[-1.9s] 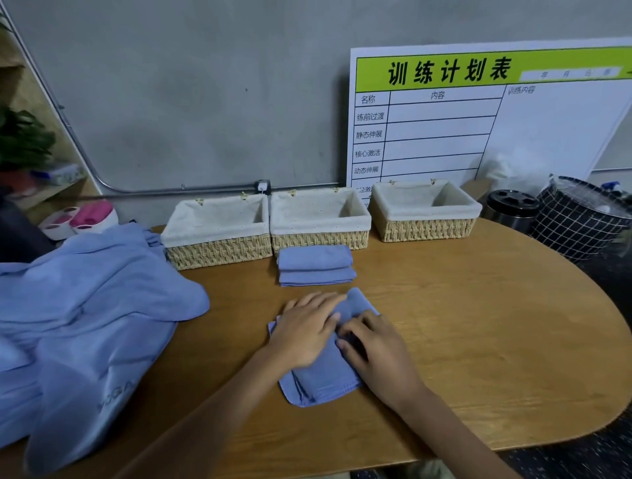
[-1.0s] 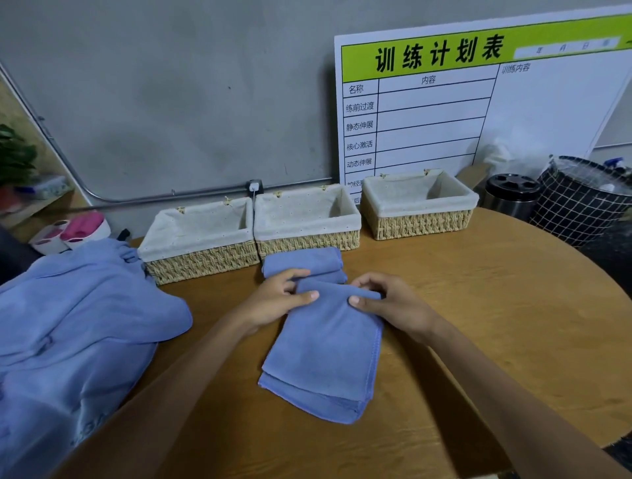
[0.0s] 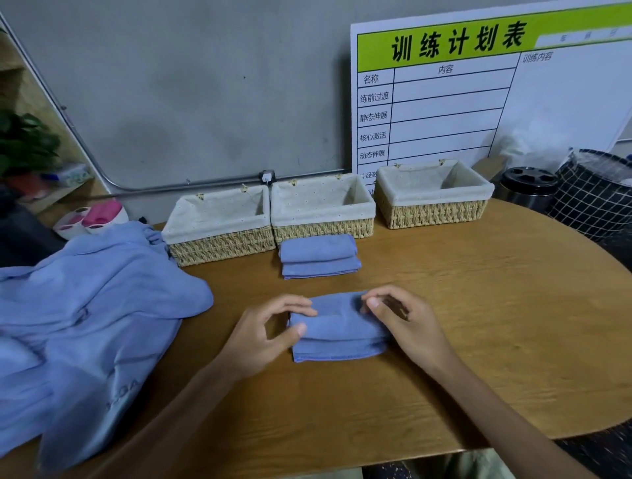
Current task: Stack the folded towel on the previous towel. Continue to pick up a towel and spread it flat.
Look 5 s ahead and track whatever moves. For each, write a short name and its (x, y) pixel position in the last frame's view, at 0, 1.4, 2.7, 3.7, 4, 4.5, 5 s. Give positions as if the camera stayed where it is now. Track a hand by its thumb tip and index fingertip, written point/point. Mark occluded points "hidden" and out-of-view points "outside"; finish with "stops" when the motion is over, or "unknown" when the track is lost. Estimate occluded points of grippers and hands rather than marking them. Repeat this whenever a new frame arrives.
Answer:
blue microfiber towel: (338, 327) (399, 254) (397, 245) stops
blue microfiber towel: (109, 284) (109, 284) (109, 284) (109, 284) (130, 290) (122, 279) (238, 255)
left hand: (306, 321)/(312, 306) (400, 242)/(387, 226) (281, 217)/(280, 221) (120, 272)/(123, 278) (97, 267)/(96, 260) (99, 174)/(107, 186) (204, 158)/(203, 165)
right hand: (370, 302)/(365, 303) (408, 241)/(416, 239) (379, 238)/(372, 239) (141, 286)/(145, 287) (158, 249)/(150, 244) (114, 207)/(125, 210) (260, 132)/(276, 170)

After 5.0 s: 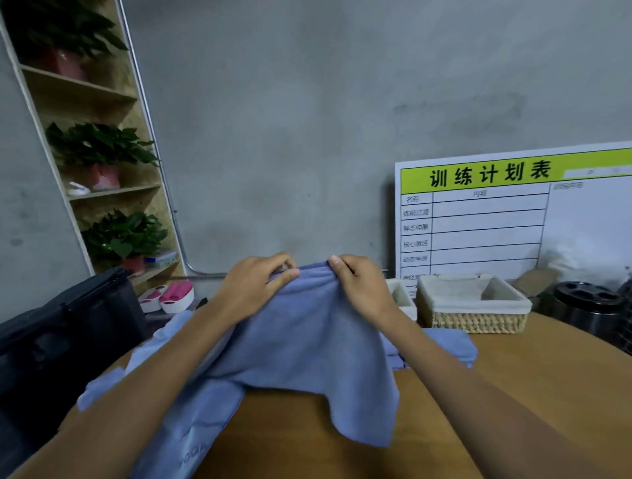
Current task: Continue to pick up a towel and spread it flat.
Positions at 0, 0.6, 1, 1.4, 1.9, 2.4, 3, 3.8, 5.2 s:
blue microfiber towel: (301, 341) (336, 340) (352, 335) (351, 290) (359, 268) (366, 285) (397, 424) (419, 471) (398, 465)
left hand: (295, 271)/(290, 273) (297, 267)/(284, 274) (280, 253)/(266, 259) (242, 229)/(240, 235) (239, 207)/(247, 198) (245, 189)/(238, 196) (319, 350)/(308, 347) (358, 416)/(345, 385) (261, 367)/(279, 358)
right hand: (331, 255)/(340, 281) (408, 262)/(446, 280) (425, 247)/(475, 255) (446, 193)/(499, 207) (444, 173)/(484, 194) (522, 172)/(584, 201) (483, 335)/(507, 342) (499, 389)/(493, 376) (464, 388)/(456, 375)

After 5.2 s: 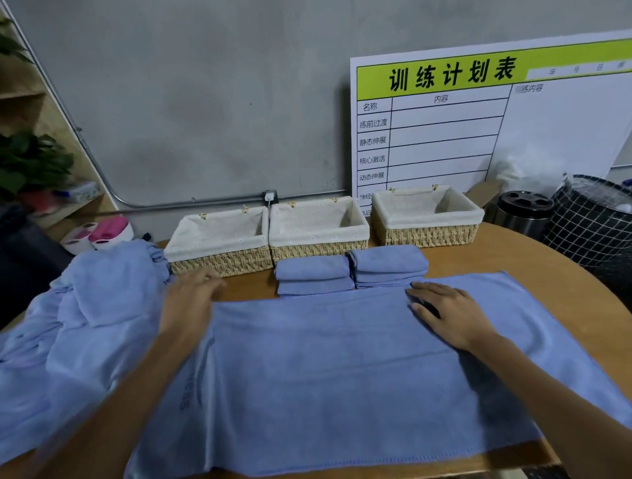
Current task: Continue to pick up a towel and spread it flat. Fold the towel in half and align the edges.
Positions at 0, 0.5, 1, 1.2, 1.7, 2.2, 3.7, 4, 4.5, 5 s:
left hand: (198, 304)/(219, 292) (222, 336)/(221, 323) (246, 340)/(236, 309) (254, 335)/(239, 301) (286, 350)/(270, 314) (321, 365)/(305, 316) (399, 338)/(378, 301) (443, 353)/(420, 311) (303, 310)/(306, 306) (260, 304)/(264, 305)
right hand: (416, 303)/(408, 290) (429, 307)/(422, 291) (432, 303)/(422, 287) (432, 301)/(426, 292) (416, 331)/(414, 296) (357, 352)/(356, 310) (455, 334)/(445, 305) (486, 324)/(470, 312) (535, 305)/(529, 321) (443, 283)/(441, 281)

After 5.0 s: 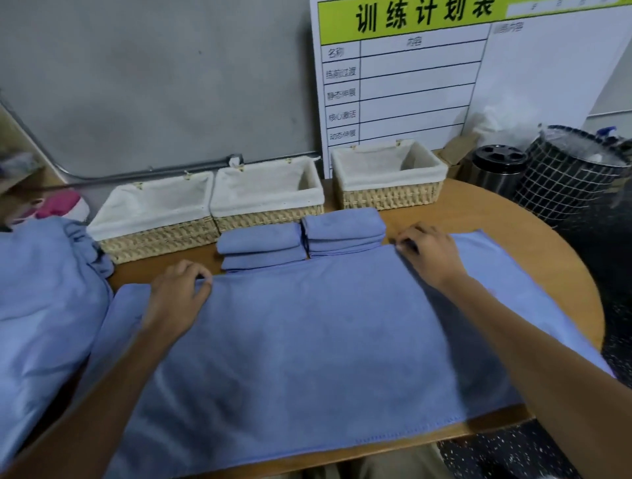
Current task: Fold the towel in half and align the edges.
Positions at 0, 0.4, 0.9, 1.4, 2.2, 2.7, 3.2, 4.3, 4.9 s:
blue microfiber towel: (321, 351) (315, 338) (318, 342) (319, 340) (314, 352) (310, 365) (310, 376) (321, 392) (321, 392)
left hand: (204, 280)/(208, 282) (180, 271)/(179, 270) (190, 319)/(187, 326) (184, 375)/(182, 366) (171, 390)/(181, 373) (172, 423)/(187, 396) (175, 430)/(186, 415) (268, 396)/(262, 325) (369, 377)/(369, 335)
right hand: (403, 246)/(401, 245) (424, 227)/(422, 226) (418, 275)/(421, 280) (465, 308)/(465, 312) (472, 328)/(467, 320) (501, 358)/(480, 338) (489, 354)/(494, 349) (476, 330)/(470, 295) (508, 334)/(495, 301)

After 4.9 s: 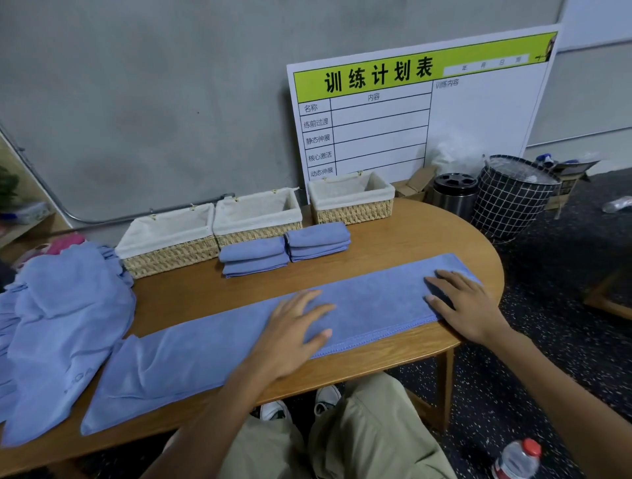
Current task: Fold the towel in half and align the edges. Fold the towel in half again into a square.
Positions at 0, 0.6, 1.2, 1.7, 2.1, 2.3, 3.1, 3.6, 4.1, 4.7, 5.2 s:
blue microfiber towel: (291, 326) (317, 315) (310, 319) (306, 325) (290, 326) (282, 331) (273, 330) (259, 332) (282, 327) (306, 322) (306, 322)
left hand: (331, 328)/(333, 306) (386, 323)/(383, 325) (384, 332)/(382, 324) (379, 332)/(388, 321) (274, 358)/(274, 353) (227, 372)/(231, 367) (125, 343)/(141, 333) (104, 345)/(114, 343) (147, 350)/(170, 335) (186, 367)/(177, 330) (227, 343)/(220, 312)
right hand: (430, 296)/(428, 279) (414, 320)/(412, 310) (427, 312)/(419, 310) (427, 308)/(424, 304) (317, 340)/(318, 336) (309, 339)/(310, 336) (129, 399)/(138, 384) (117, 398)/(122, 394) (175, 327)/(178, 330) (218, 346)/(224, 313) (293, 316)/(299, 288)

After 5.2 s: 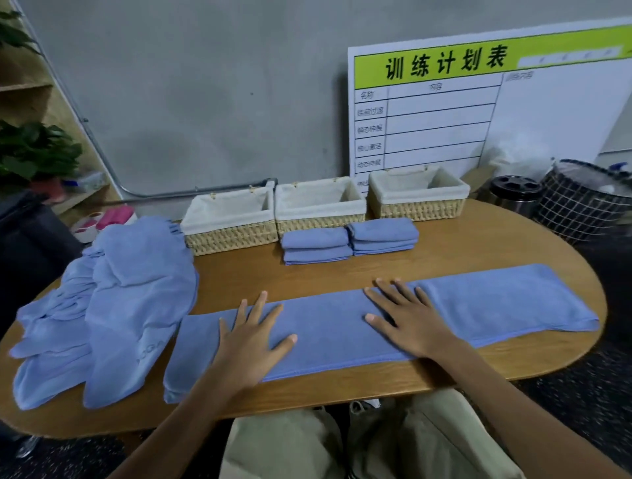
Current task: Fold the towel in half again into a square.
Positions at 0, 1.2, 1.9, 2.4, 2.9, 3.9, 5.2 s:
blue microfiber towel: (375, 324) (375, 324) (375, 324) (387, 307) (375, 305) (301, 332) (315, 324)
left hand: (298, 334)/(284, 300) (464, 314)/(451, 279) (464, 311)/(445, 292) (550, 274)/(546, 276) (546, 259)/(550, 249) (259, 180)/(303, 214) (294, 314)/(281, 284)
right hand: (372, 314)/(366, 284) (479, 298)/(464, 272) (541, 290)/(541, 269) (542, 290)/(569, 267) (564, 288)/(573, 299) (303, 261)/(318, 276) (329, 299)/(330, 275)

